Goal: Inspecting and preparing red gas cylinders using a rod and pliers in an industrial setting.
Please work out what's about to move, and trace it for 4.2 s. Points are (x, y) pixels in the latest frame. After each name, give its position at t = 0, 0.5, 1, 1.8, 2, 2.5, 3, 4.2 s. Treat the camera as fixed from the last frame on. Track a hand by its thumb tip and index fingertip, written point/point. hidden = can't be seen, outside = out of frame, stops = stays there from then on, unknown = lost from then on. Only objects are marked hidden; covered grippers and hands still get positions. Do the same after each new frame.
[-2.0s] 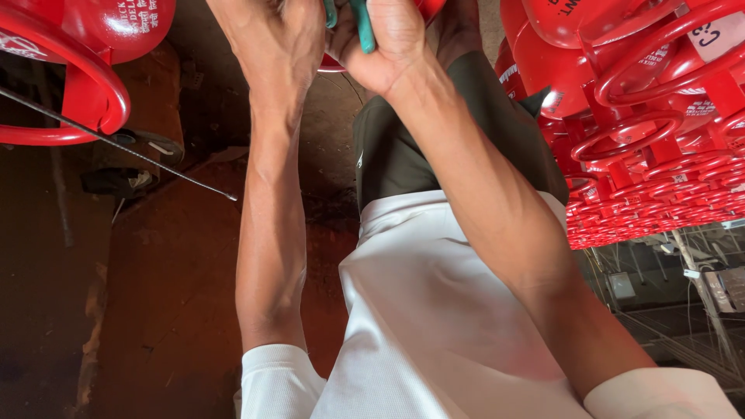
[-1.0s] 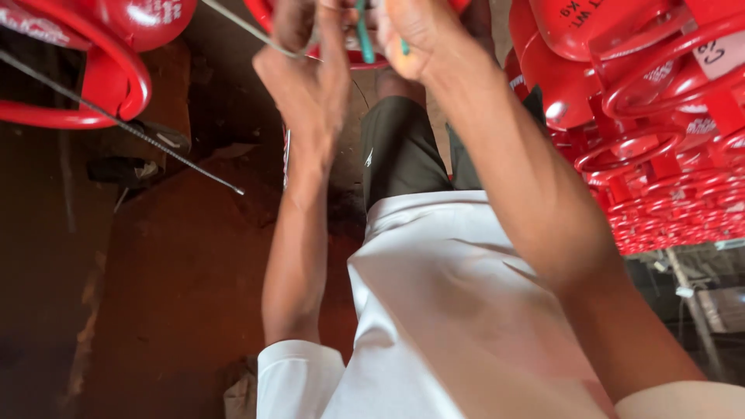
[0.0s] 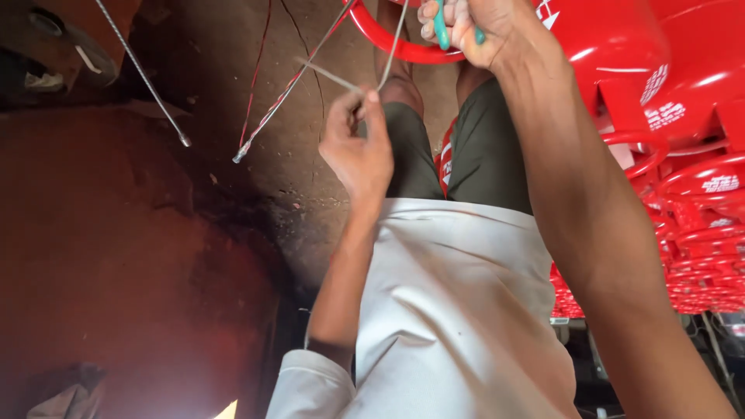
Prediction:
teal-handled pliers: (452, 21) (455, 23) outside (447, 15) (449, 22) (454, 17) (451, 29) (439, 11)
short bent metal wire: (370, 91) (348, 91) (371, 58) (394, 40) (402, 22) (411, 13) (417, 19) hidden
left hand: (369, 92)/(369, 87) (347, 98)/(332, 84) (374, 93)/(371, 107) (397, 61)/(397, 82) (406, 30)/(407, 65) (412, 23)/(403, 55) (419, 22)/(413, 58) (410, 30)/(401, 51)
right hand: outside/(455, 4) (439, 4)/(444, 4) outside outside outside/(436, 3) outside/(435, 7) (434, 1)/(437, 16) outside

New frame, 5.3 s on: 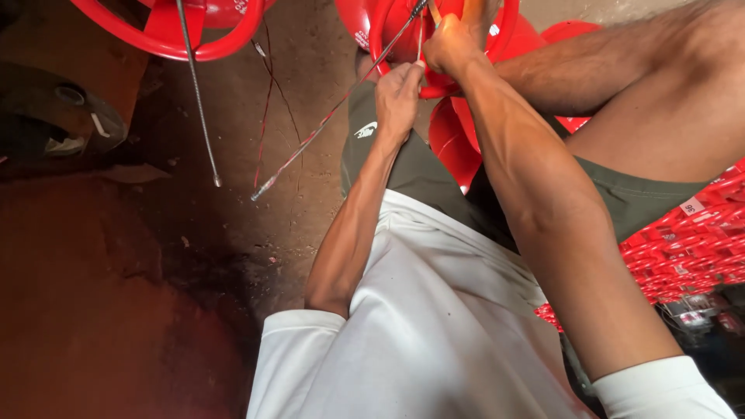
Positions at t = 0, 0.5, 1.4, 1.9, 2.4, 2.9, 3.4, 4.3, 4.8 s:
teal-handled pliers: (438, 19) (448, 18) (421, 8) (415, 10) (418, 26) (428, 25) (416, 13) (445, 103) (449, 18)
short bent metal wire: (420, 44) (412, 39) (406, 48) (404, 54) (398, 27) (411, 63) (404, 47) (393, 77) outside
left hand: (419, 64)/(417, 91) (409, 62)/(411, 83) (405, 55)/(409, 76) (402, 64)/(409, 82) (393, 50)/(406, 63) (402, 67)/(413, 84) (402, 61)/(407, 84) (393, 74)/(403, 68) (413, 24)/(421, 48)
right hand: (437, 50)/(445, 44) (442, 31)/(448, 27) (424, 16)/(431, 8) (415, 29)/(419, 26) (408, 13)/(410, 26) (424, 19)/(427, 3) (422, 16)/outside outside (438, 27)/(441, 38)

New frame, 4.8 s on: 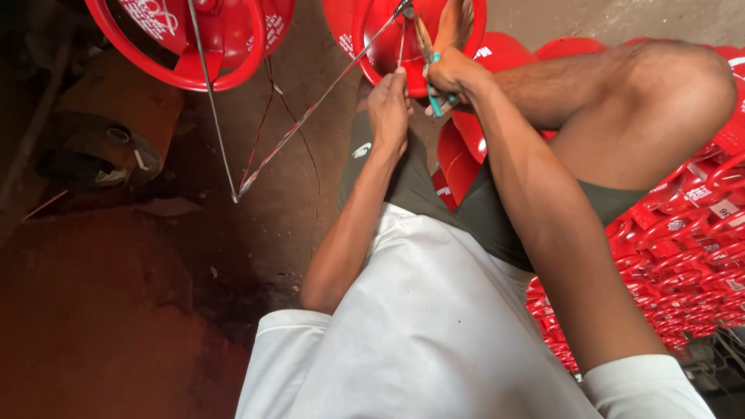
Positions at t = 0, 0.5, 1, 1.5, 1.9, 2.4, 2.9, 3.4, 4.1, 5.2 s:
teal-handled pliers: (433, 63) (420, 40) (401, 33) (431, 50) (465, 117) (508, 122) (60, 140) outside outside outside
short bent metal wire: (402, 49) (397, 51) (386, 58) (418, 87) (446, 112) (302, 146) (247, 203) (142, 297) outside outside
left hand: (398, 70)/(405, 89) (397, 71)/(402, 94) (387, 74)/(394, 94) (435, 82)/(443, 95) (463, 154)/(462, 175) (324, 230)/(323, 239) (268, 274)/(296, 274) (167, 373)/(220, 351) outside outside
right hand: (424, 70)/(427, 79) (411, 31)/(449, 16) (405, 44)/(405, 25) (412, 52)/(410, 38) (451, 115)/(455, 134) (484, 162)/(498, 173) (136, 179)/(105, 131) outside outside outside

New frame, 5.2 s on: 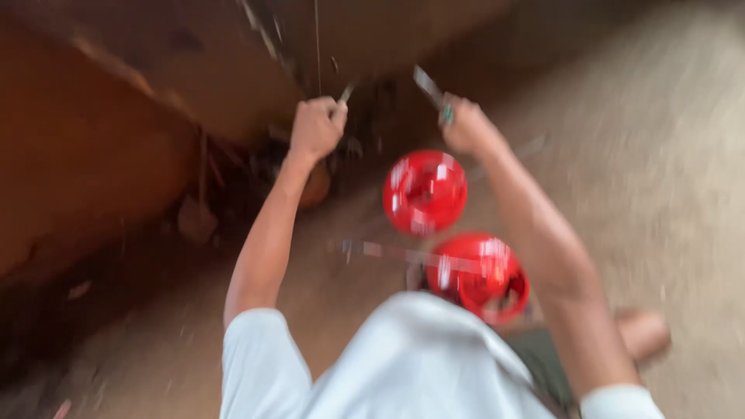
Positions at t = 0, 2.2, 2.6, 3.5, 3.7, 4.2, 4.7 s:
teal-handled pliers: (438, 100) outside (537, 418) outside outside outside outside
short bent metal wire: (346, 95) hidden hidden outside stops
right hand: (442, 112)/(440, 95) outside outside outside outside outside outside

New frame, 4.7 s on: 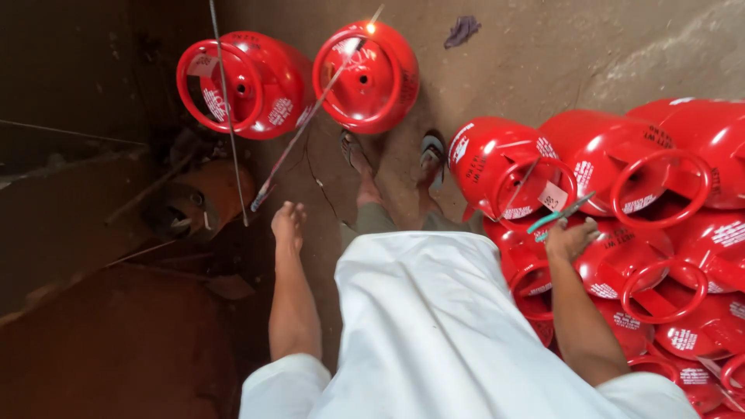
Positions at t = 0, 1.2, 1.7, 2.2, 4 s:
inspection rod with bulb and red wires: (312, 114) (276, 186) (336, 117) (375, 160) (388, 143)
left hand: (293, 203)/(297, 204) (230, 223)/(239, 214) (328, 120)/(322, 104) (378, 140)/(371, 133) (385, 139)/(381, 131)
right hand: (564, 218)/(592, 218) (473, 190)/(487, 181) (462, 189)/(473, 181) (428, 201)/(431, 197) (391, 128)/(401, 134)

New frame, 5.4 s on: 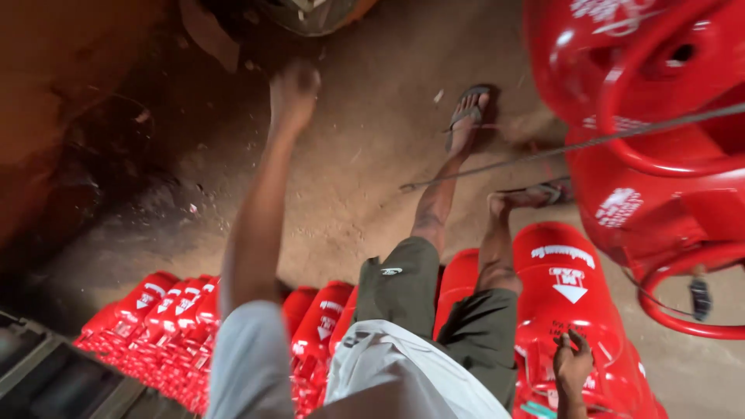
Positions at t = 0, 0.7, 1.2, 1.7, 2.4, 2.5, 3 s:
inspection rod with bulb and red wires: (698, 285) (698, 285) (698, 285) (698, 285) (698, 285) (698, 285) (636, 322)
small white cloth piece: hidden (308, 81) (465, 320) (590, 385) (614, 408) outside outside
left hand: (314, 72)/(311, 69) (314, 103)/(297, 88) (457, 334)/(458, 325) (650, 364)/(658, 340) (706, 323)/(695, 288) (711, 357)/(699, 331) outside
right hand: (565, 333)/(570, 330) (497, 357)/(495, 354) (465, 323)/(473, 313) (589, 380)/(594, 379) (626, 413)/outside outside outside

